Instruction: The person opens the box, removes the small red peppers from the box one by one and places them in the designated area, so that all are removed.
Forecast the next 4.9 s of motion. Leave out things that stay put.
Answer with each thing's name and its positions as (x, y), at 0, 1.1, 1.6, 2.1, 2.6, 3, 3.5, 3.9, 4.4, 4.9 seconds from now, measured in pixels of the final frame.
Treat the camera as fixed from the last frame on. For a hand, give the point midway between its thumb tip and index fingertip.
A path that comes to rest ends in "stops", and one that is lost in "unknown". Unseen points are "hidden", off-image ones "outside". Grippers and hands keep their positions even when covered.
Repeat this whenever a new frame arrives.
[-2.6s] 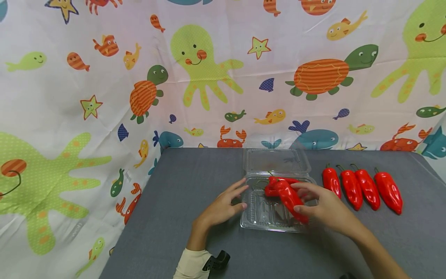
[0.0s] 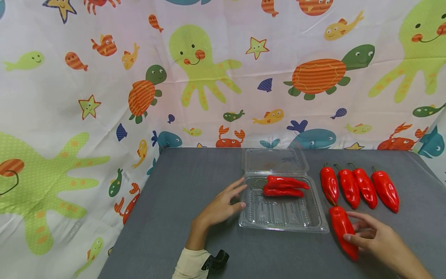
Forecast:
small red pepper: (286, 182) (286, 182) (286, 182) (286, 182) (286, 182) (286, 182) (286, 182) (286, 182) (286, 214) (285, 214)
right hand: (344, 223) (345, 221) (340, 204) (332, 193) (316, 188) (302, 190) (289, 197) (284, 202) (281, 207) (282, 208)

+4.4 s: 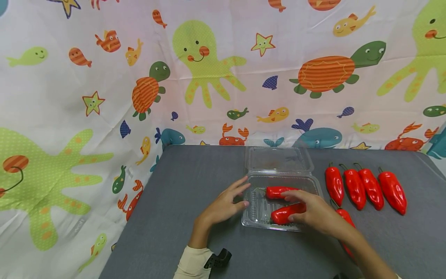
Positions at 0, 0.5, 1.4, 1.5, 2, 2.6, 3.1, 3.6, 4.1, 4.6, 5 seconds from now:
small red pepper: (290, 214) (289, 214) (287, 215) (286, 215) (285, 213) (292, 203) (304, 202) (322, 202) (340, 206) (357, 216) (369, 221)
right hand: (285, 207) (285, 208) (284, 210) (284, 211) (283, 209) (291, 196) (302, 193) (321, 194) (342, 198) (357, 205) (370, 211)

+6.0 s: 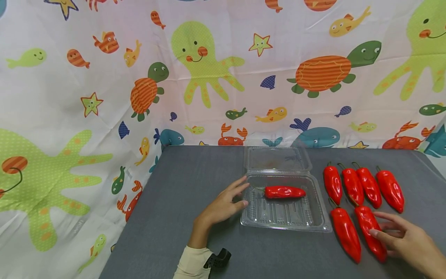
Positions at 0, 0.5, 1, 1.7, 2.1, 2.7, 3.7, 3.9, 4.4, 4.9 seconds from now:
small red pepper: (284, 192) (284, 192) (284, 192) (284, 192) (284, 192) (284, 192) (284, 192) (284, 192) (281, 194) (278, 200)
right hand: (373, 226) (373, 227) (374, 223) (366, 205) (347, 193) (322, 184) (286, 188) (284, 190) (282, 193) (280, 198)

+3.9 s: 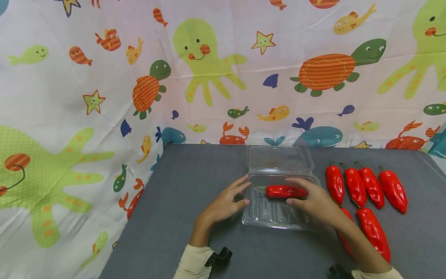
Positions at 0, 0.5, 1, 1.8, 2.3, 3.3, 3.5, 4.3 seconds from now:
small red pepper: (286, 191) (285, 194) (281, 199) (278, 205) (279, 204) (311, 198) (319, 195) (360, 201)
right hand: (286, 189) (284, 193) (282, 198) (281, 204) (282, 204) (314, 194) (323, 195) (365, 202)

